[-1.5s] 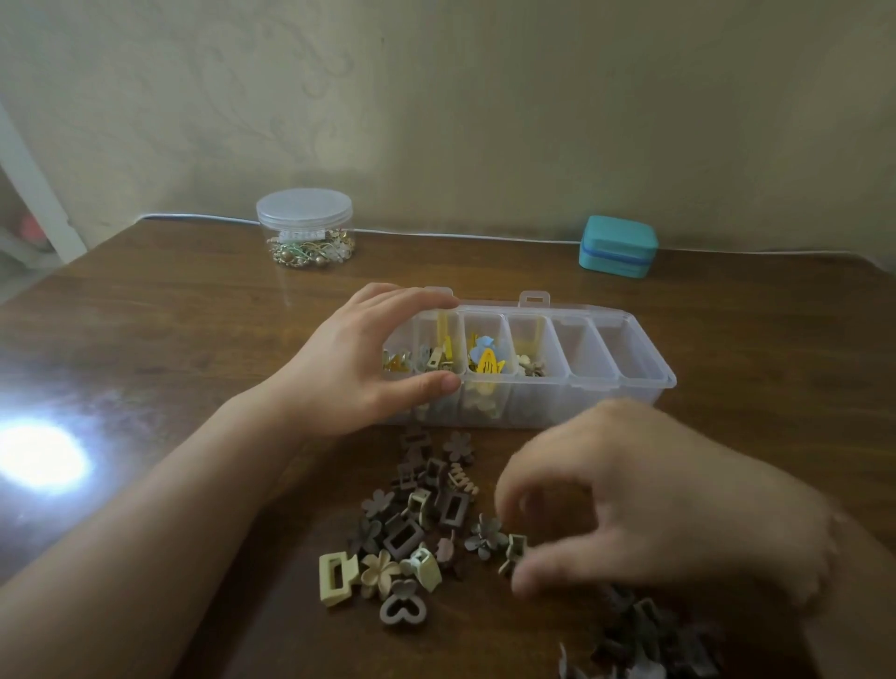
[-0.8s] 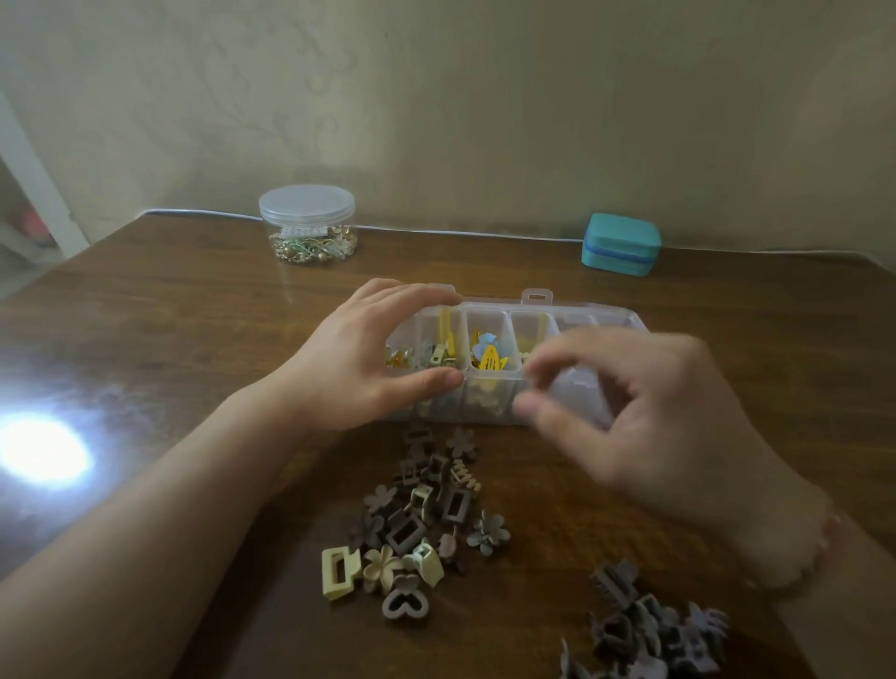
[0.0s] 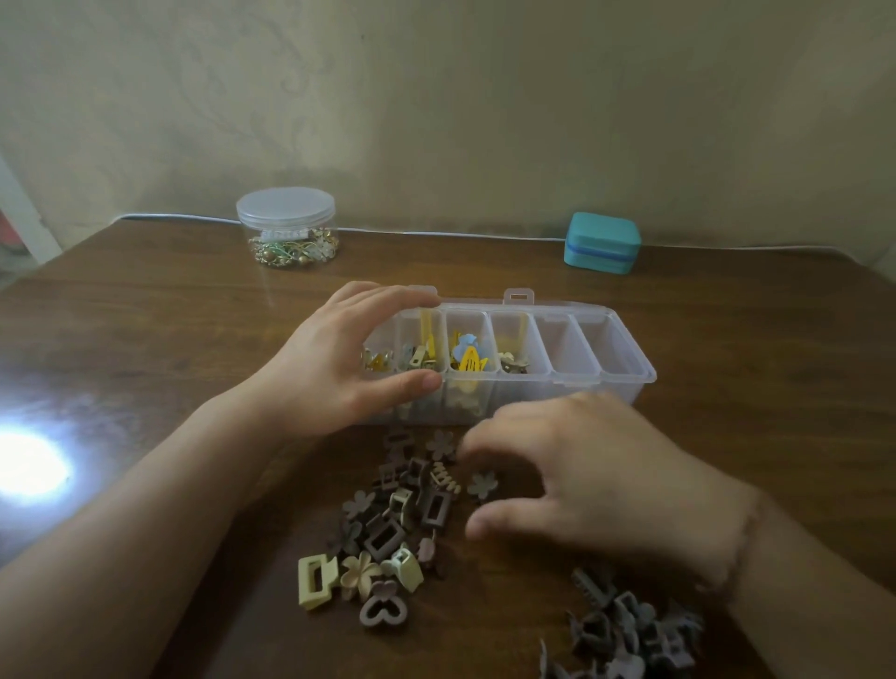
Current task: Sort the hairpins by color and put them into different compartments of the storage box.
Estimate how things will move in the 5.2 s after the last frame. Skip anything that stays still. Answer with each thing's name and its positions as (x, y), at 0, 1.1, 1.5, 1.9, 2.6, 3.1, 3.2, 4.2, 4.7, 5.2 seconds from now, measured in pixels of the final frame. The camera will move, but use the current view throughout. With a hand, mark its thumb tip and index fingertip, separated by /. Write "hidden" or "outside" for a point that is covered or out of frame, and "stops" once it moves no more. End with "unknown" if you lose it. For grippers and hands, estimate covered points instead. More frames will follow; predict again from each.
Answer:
grey rectangular claw clip: (592, 585) (591, 579) (590, 336) hidden hidden hidden hidden hidden hidden hidden
dark grey claw clip: (589, 633) (589, 633) (589, 633) (589, 633) (568, 362) hidden hidden hidden hidden hidden
grey claw clip: (553, 665) (553, 665) (553, 665) (553, 665) (553, 665) (548, 647) (538, 591) hidden hidden hidden
small grey claw clip: hidden hidden outside outside outside hidden hidden (564, 569) hidden hidden
light grey claw clip: (624, 664) (624, 664) (624, 664) (624, 664) (624, 664) (624, 664) (624, 664) (624, 664) (624, 664) (587, 582)
right hand: (452, 527)/(433, 444) (585, 624)/(547, 571) (579, 359)/(575, 319) (580, 598)/(492, 581) (571, 349)/(572, 317) outside/(489, 659) (516, 631)/(498, 612) (556, 597)/(517, 545) (583, 455)/(577, 419) (564, 594)/(546, 572)

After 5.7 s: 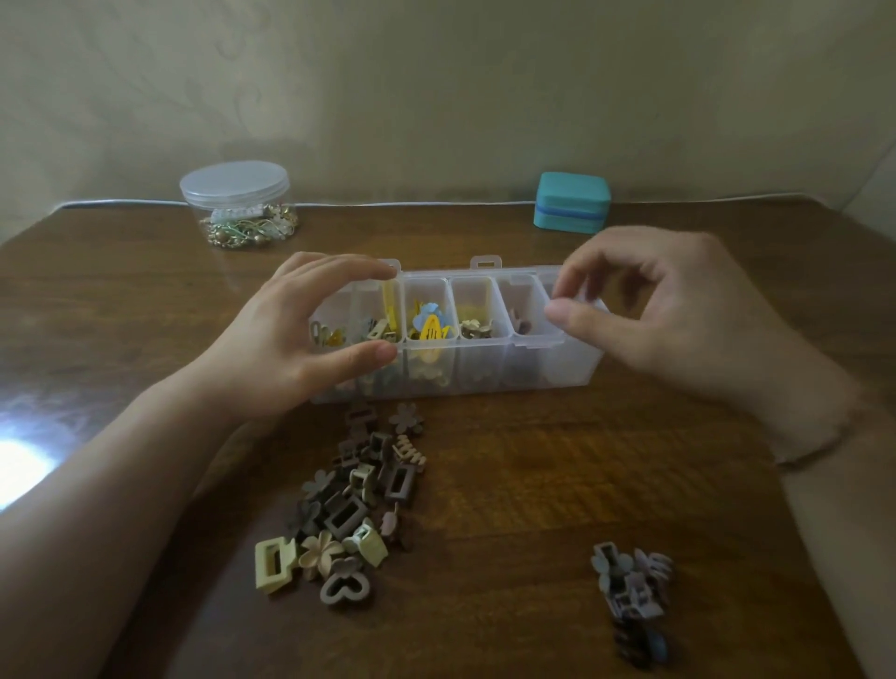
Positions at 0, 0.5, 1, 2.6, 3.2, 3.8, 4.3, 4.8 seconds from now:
black and blue claw clip: (640, 644) (640, 644) (640, 644) (640, 644) (640, 644) (640, 644) (551, 438) hidden
right hand: (541, 316)/(554, 308) (562, 571)/(547, 529) (535, 292)/(544, 296) (585, 311)/(574, 292) (550, 307)/(555, 291) unknown

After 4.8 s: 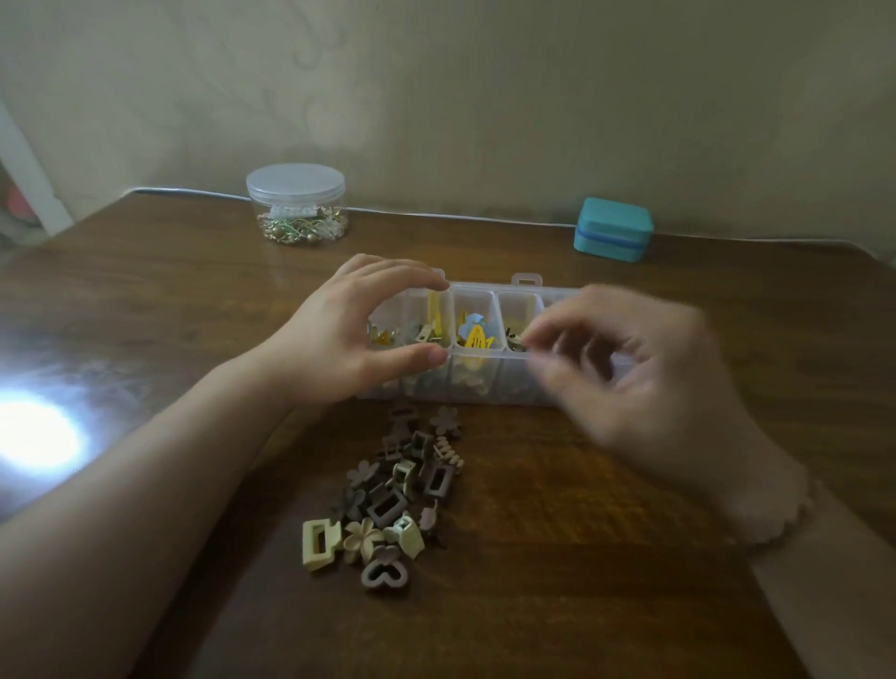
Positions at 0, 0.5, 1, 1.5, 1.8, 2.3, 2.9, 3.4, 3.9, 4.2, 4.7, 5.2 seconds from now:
brown rectangular claw clip: (438, 479) (486, 373) (532, 270) hidden hidden hidden hidden hidden hidden hidden hidden hidden
brown flower clip: (445, 421) (445, 421) (445, 421) (445, 421) (445, 421) (445, 421) (445, 421) (575, 330) hidden hidden hidden hidden
small pink claw clip: (428, 518) (428, 518) (428, 518) (428, 518) (428, 518) (428, 518) (428, 518) (428, 518) (428, 518) (466, 488) (531, 436) hidden
right hand: (525, 360)/(518, 343) (443, 531)/(427, 495) (529, 293)/(544, 280) (448, 459)/(425, 415) (438, 466)/(427, 444) (442, 449)/(455, 447) (457, 419)/(426, 375) (551, 344)/(550, 301) (510, 383)/(506, 372) (409, 562)/(396, 512) (522, 465)/(504, 420) (573, 352)/(572, 335)

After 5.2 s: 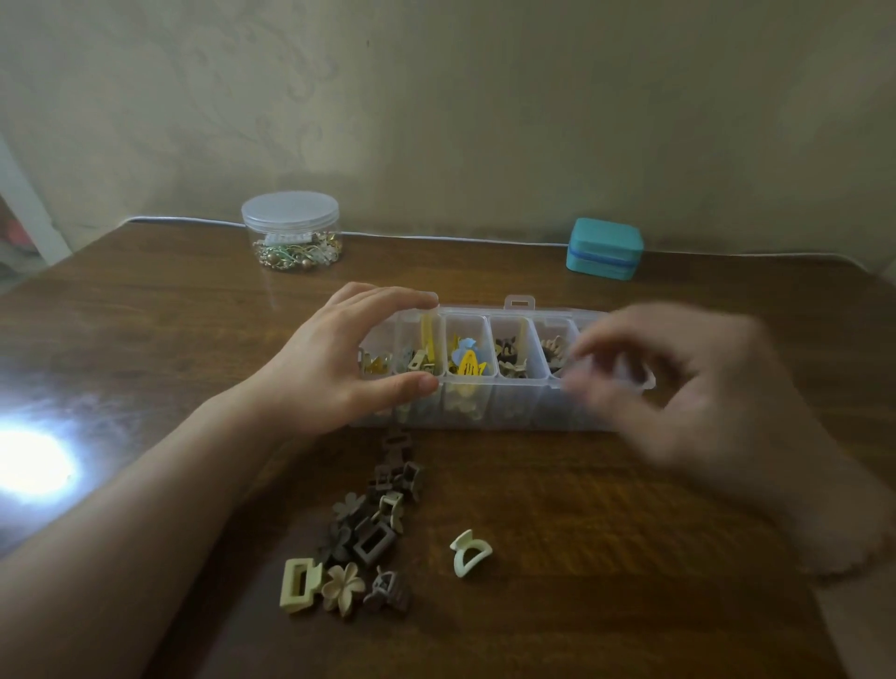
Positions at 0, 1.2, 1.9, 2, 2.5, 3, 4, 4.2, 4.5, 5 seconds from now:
brown open-frame claw clip: (398, 441) (398, 441) (398, 441) (398, 441) (458, 476) (614, 321) hidden hidden hidden hidden
small brown square claw clip: (384, 476) (384, 476) (384, 476) (384, 476) (384, 476) (384, 476) (384, 476) (384, 476) (411, 500) hidden
right hand: (562, 382)/(561, 363) (427, 520)/(380, 458) (591, 327)/(593, 316) (490, 406)/(483, 375) (447, 487)/(413, 447) (616, 321)/(621, 302) (648, 281)/(647, 269) (467, 439)/(446, 382) (427, 511)/(376, 469) (614, 310)/(623, 268)

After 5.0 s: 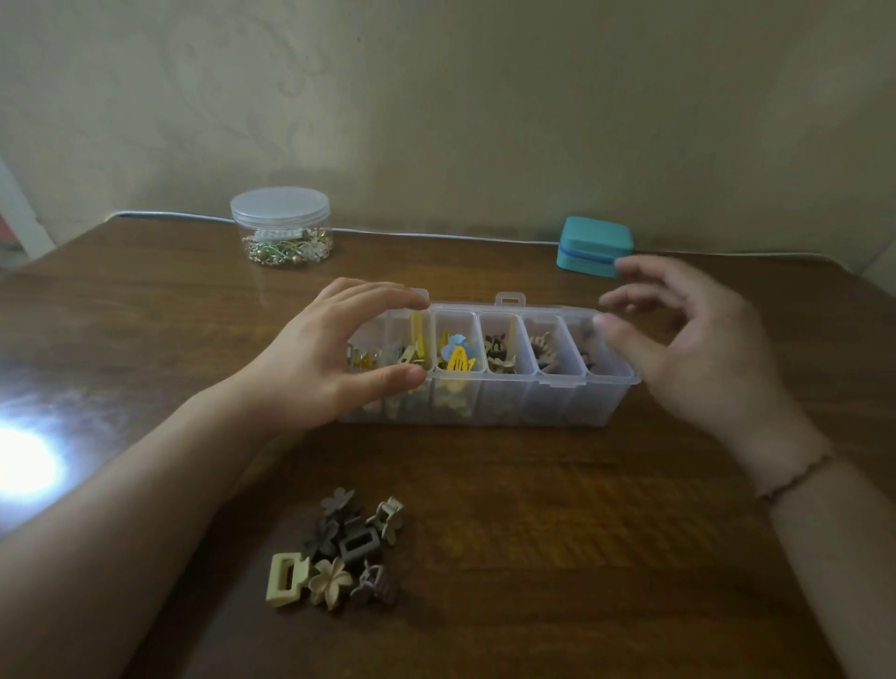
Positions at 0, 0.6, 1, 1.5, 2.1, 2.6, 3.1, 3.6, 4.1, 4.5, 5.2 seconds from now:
beige claw clip: (388, 517) (395, 516) (606, 306) hidden hidden hidden hidden hidden hidden hidden hidden
dark brown rectangular claw clip: (358, 545) (358, 545) (358, 545) (358, 545) (440, 480) hidden hidden hidden hidden hidden hidden
right hand: (602, 306)/(610, 265) (414, 511)/(383, 478) (613, 301)/(609, 288) (401, 544)/(363, 485) (461, 482)/(447, 469) (629, 286)/(625, 278) (384, 606)/(369, 573) (606, 297)/(610, 288) (370, 606)/(320, 531) (406, 533)/(374, 519) (458, 397)/(450, 375)

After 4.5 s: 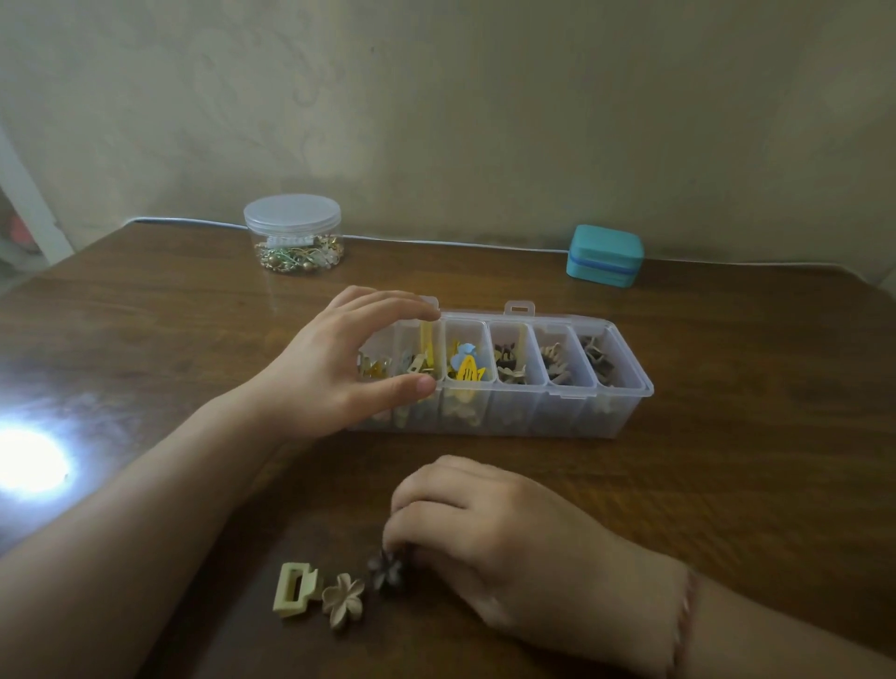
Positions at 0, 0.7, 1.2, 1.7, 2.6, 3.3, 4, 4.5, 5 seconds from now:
clear compartment storage box: (500, 374) (499, 374) (499, 374) (500, 375) (502, 375) (500, 374) (500, 375) (502, 375) (535, 398)
dark flower clip: (386, 568) (386, 568) (445, 503) hidden hidden hidden hidden hidden hidden
beige flower clip: (343, 599) (343, 599) (343, 599) (343, 599) (361, 620) (613, 375) (613, 375) (613, 375) hidden
pale yellow rectangular claw clip: (294, 589) (294, 589) (294, 589) (294, 589) (294, 589) (294, 589) (363, 605) (479, 452) (580, 319)
left hand: (433, 378)/(439, 312) (434, 379)/(440, 313) (435, 378)/(437, 310) (434, 378)/(438, 311) (433, 376)/(439, 310) (433, 376)/(441, 311) (434, 380)/(443, 314) (436, 376)/(446, 315) (470, 405)/(484, 337)
right hand: (415, 545)/(383, 529) (469, 409)/(461, 386) (443, 502)/(429, 467) (572, 331)/(571, 314) (352, 633)/(339, 589) (689, 261)/(650, 276) (382, 612)/(384, 606) (440, 592)/(420, 556) (560, 329)/(558, 294)

